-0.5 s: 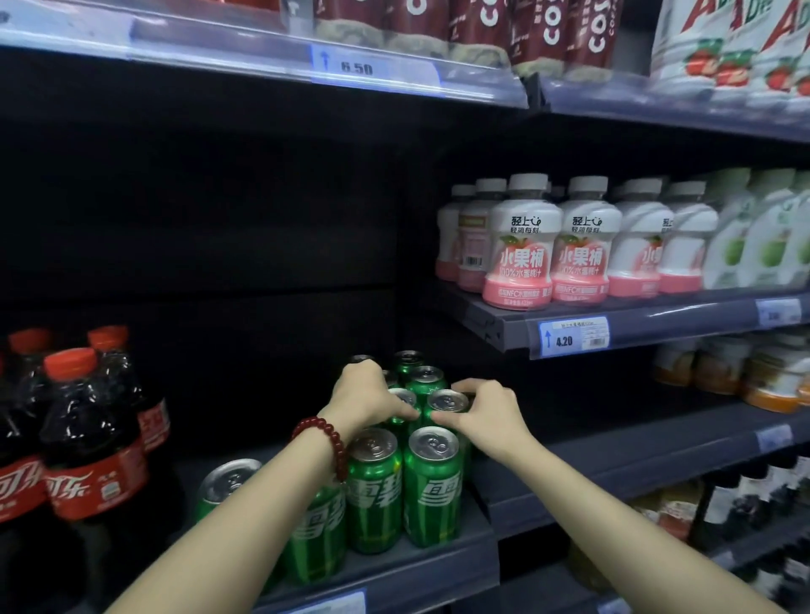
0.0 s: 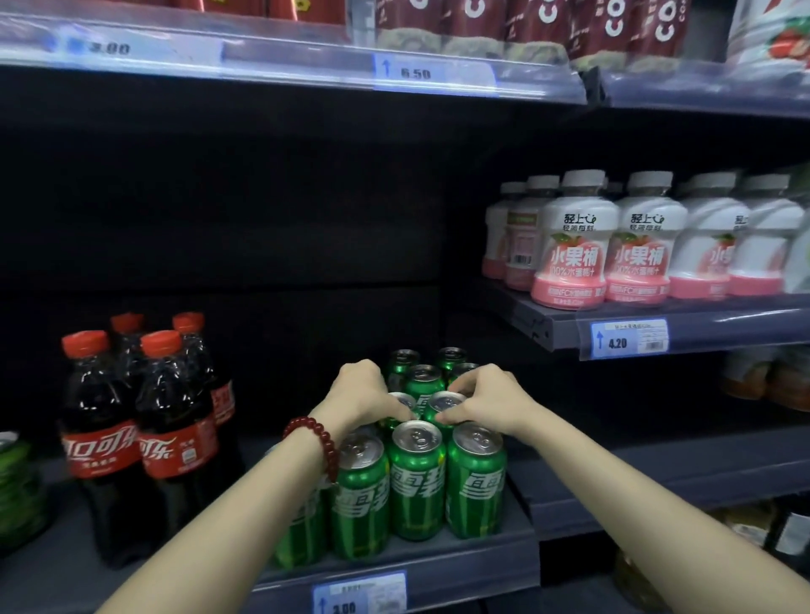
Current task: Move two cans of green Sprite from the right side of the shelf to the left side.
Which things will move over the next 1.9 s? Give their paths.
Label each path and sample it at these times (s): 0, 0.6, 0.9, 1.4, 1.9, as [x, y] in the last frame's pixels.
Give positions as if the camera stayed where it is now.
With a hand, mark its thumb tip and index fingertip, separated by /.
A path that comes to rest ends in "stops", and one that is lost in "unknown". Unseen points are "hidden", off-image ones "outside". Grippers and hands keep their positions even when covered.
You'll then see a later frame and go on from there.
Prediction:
green Sprite can: [397, 417] [420, 415] stops
green Sprite can: [444, 417] [465, 414] stops
left hand: [414, 417]/[386, 403] [444, 420]/[414, 413] [442, 381]/[409, 396] [439, 379]/[407, 368] [439, 383]/[408, 374]
right hand: [433, 417]/[446, 408] [459, 417]/[477, 401] [456, 379]/[472, 392] [454, 383]/[475, 366] [462, 374]/[472, 376]

